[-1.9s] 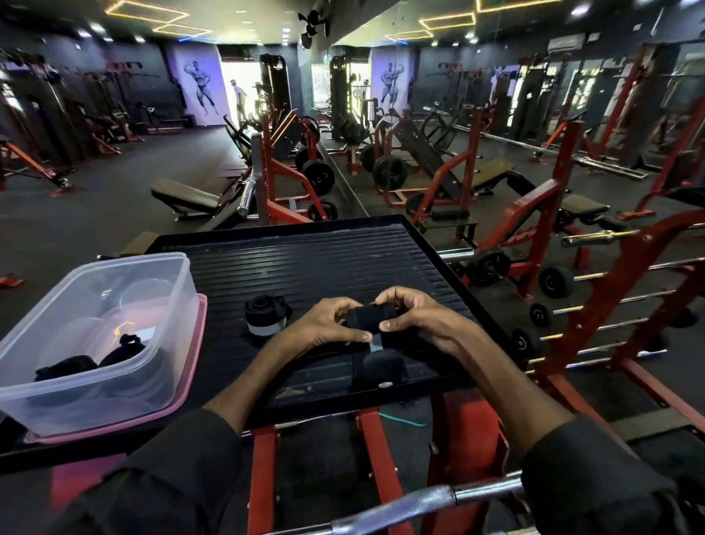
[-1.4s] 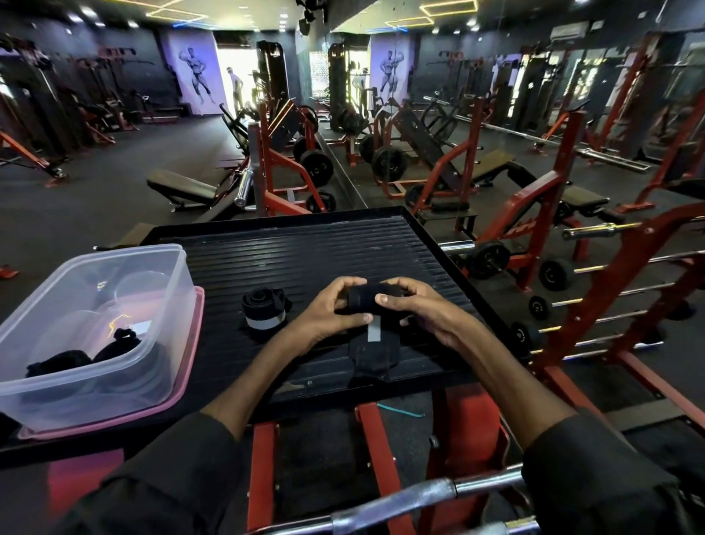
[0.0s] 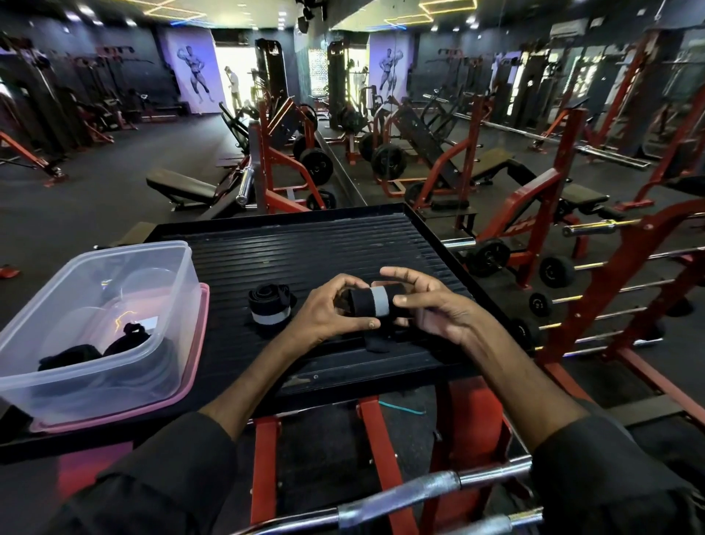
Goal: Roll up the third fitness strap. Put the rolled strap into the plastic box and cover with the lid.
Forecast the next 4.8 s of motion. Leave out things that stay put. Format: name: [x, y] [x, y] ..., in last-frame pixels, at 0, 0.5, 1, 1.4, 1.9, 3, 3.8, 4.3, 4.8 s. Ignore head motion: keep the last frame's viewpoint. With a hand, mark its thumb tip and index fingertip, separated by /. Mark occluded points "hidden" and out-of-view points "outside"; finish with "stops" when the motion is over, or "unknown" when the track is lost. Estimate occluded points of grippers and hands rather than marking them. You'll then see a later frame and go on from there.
black fitness strap with grey stripe: [376, 301] [380, 297] [375, 297] [382, 310] [382, 306] [321, 300] [150, 244] [138, 297] [162, 309]
black fitness strap with grey stripe: [270, 306] [270, 306] [270, 306] [270, 306] [270, 306] [279, 306] [60, 262] [89, 312] [104, 340]
left hand: [377, 325]/[367, 293] [373, 315]/[372, 290] [374, 319]/[367, 283] [376, 319]/[374, 288] [375, 320]/[374, 290] [295, 330]/[273, 299] [95, 280]/[64, 268] [93, 334]/[74, 303] [46, 300]/[46, 290]
right hand: [392, 307]/[379, 277] [389, 318]/[380, 282] [387, 313]/[374, 288] [389, 343]/[384, 310] [383, 337]/[379, 302] [315, 330]/[315, 295] [154, 273]/[142, 230] [158, 309]/[132, 304] [179, 266]/[193, 244]

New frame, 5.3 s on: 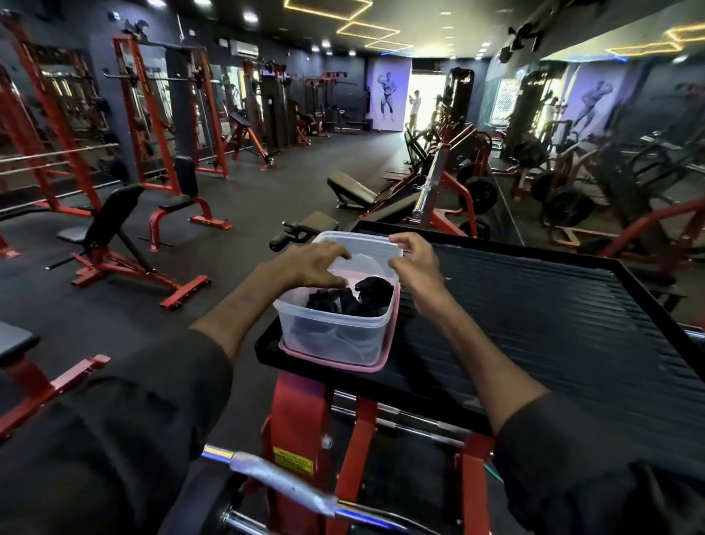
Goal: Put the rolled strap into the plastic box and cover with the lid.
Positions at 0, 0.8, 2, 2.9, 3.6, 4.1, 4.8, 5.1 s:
black fitness strap with grey stripe: [374, 292] [372, 293] [482, 267] [549, 319] [549, 319] [549, 319] hidden hidden
black fitness strap with grey stripe: [332, 301] [331, 284] [436, 260] [515, 314] [515, 314] [515, 314] hidden hidden
clear plastic box: [342, 303] [338, 306] [454, 271] [541, 335] stops
pink plastic lid: [344, 345] [344, 345] [344, 345] [353, 322] [340, 280] [429, 248] [525, 242] [508, 262]
left hand: [343, 286]/[342, 263] [334, 303]/[328, 280] [416, 224]/[415, 227] [372, 254]/[371, 244] [262, 245]/[262, 240] [385, 242]/[405, 240] [503, 211]/[491, 204] [501, 229]/[473, 227]
right hand: [390, 265]/[383, 242] [364, 290]/[359, 276] [492, 259]/[492, 241] [393, 328]/[376, 310] [395, 260]/[382, 249] [501, 149]/[516, 125] [566, 251]/[583, 225] [542, 260]/[567, 243]

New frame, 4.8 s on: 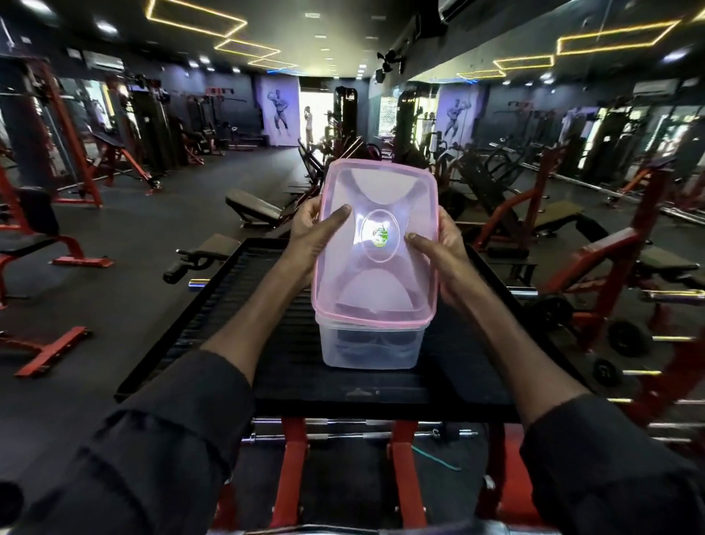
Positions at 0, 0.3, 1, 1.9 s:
pink plastic lid: [377, 240] [372, 259] [370, 281] [373, 284]
left hand: [349, 215]/[341, 210] [354, 231]/[337, 233] [351, 261]/[330, 259] [374, 273]/[353, 253]
right hand: [403, 244]/[417, 220] [396, 254]/[417, 236] [392, 269]/[407, 258] [376, 267]/[398, 251]

